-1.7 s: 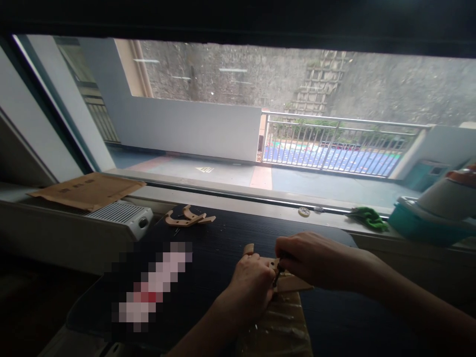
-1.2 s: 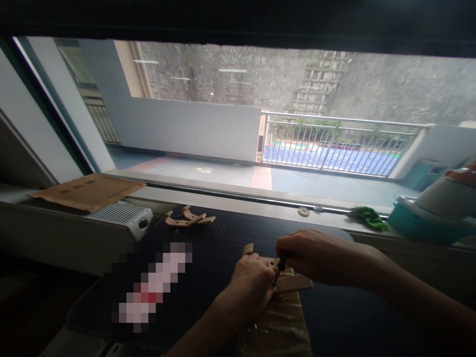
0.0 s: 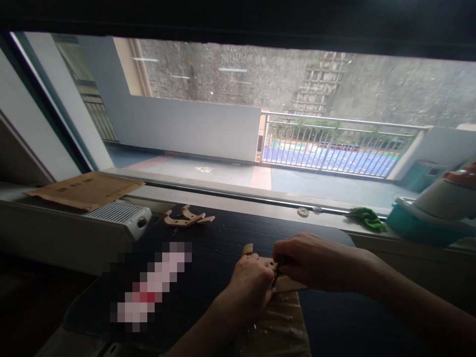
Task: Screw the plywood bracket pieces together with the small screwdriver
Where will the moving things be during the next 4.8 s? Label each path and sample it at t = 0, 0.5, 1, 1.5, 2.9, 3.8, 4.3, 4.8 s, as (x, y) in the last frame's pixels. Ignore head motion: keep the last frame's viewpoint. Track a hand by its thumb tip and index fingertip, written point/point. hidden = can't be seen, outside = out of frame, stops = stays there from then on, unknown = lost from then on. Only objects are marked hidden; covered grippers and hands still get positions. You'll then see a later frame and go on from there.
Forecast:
right hand: (286, 266)/(284, 272) (292, 265)/(288, 272) (282, 265)/(279, 265) (286, 267)/(287, 271) (286, 261)/(284, 269) (282, 256)/(285, 264) (287, 256)/(287, 270) (290, 263)/(287, 269)

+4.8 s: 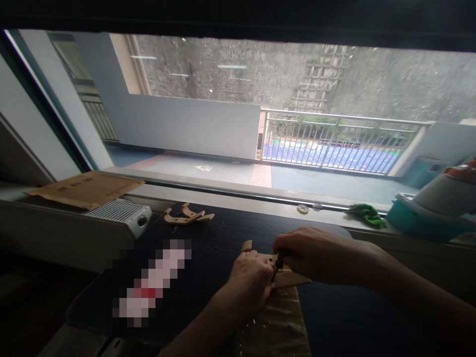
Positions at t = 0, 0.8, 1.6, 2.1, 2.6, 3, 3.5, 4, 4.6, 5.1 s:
small black-handled screwdriver: (278, 264) (279, 264) (279, 265) (278, 265) (279, 260) (276, 239) stops
curved plywood bracket: (276, 280) (276, 280) (276, 280) (276, 279) (266, 254) stops
left hand: (272, 284)/(272, 283) (272, 284)/(271, 284) (272, 284)/(271, 285) (267, 283)/(273, 278) (282, 338)/(286, 334) (262, 229)/(264, 232) (243, 221)/(244, 217) (240, 277)/(246, 224) (240, 248)/(242, 232) (246, 267)/(250, 262)
right hand: (288, 259)/(285, 265) (291, 262)/(286, 268) (292, 260)/(288, 267) (285, 255)/(288, 263) (281, 251)/(283, 251) (279, 231)/(278, 229) (275, 230)/(274, 231) (274, 229)/(277, 231) (276, 229)/(280, 232) (276, 233)/(276, 230)

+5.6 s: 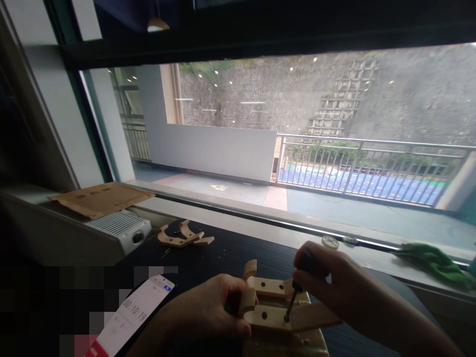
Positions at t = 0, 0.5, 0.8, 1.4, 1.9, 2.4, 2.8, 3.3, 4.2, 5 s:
left hand: (248, 340)/(257, 319) (251, 335)/(258, 319) (254, 335)/(262, 314) (255, 334)/(263, 314) (256, 334)/(263, 315) (255, 336)/(263, 315) (254, 336)/(263, 314) (251, 341)/(262, 322) stops
right hand: (297, 275)/(302, 280) (303, 274)/(296, 270) (299, 270)/(299, 271) (293, 270)/(292, 268) (296, 271)/(292, 272) (295, 273)/(287, 264) (293, 265)/(297, 271) (297, 266)/(294, 266) (297, 263)/(300, 272) (295, 264)/(298, 270)

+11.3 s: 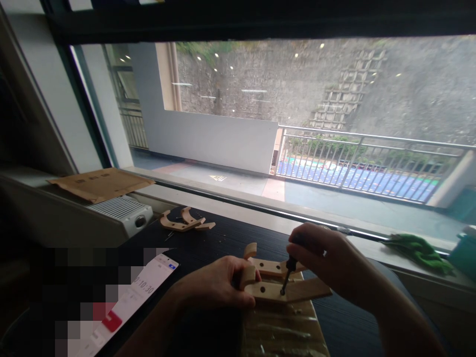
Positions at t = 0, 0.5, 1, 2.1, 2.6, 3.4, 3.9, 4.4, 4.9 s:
right hand: (288, 248)/(290, 251) (290, 246)/(293, 252) (296, 249)/(292, 252) (290, 250)/(291, 251) (293, 244)/(297, 254) (294, 236)/(300, 251) (289, 248)/(281, 246) (292, 246)/(284, 247) (292, 241)/(298, 256)

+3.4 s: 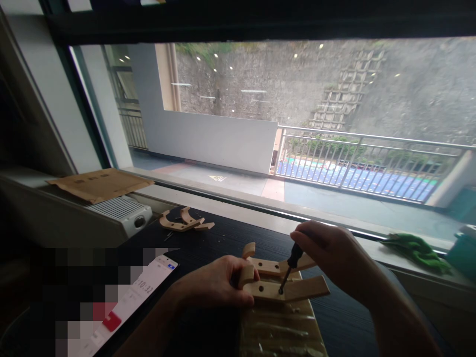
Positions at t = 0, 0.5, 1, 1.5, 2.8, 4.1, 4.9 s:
left hand: (253, 305)/(260, 290) (253, 305)/(262, 291) (252, 305)/(263, 289) (251, 309)/(260, 293) (260, 286)/(263, 265) (263, 287)/(268, 264) (259, 288)/(261, 276)
right hand: (292, 236)/(298, 250) (287, 247)/(279, 246) (289, 246)/(283, 246) (290, 241)/(296, 255) (293, 249)/(284, 240) (292, 246)/(286, 241) (293, 243)/(288, 237)

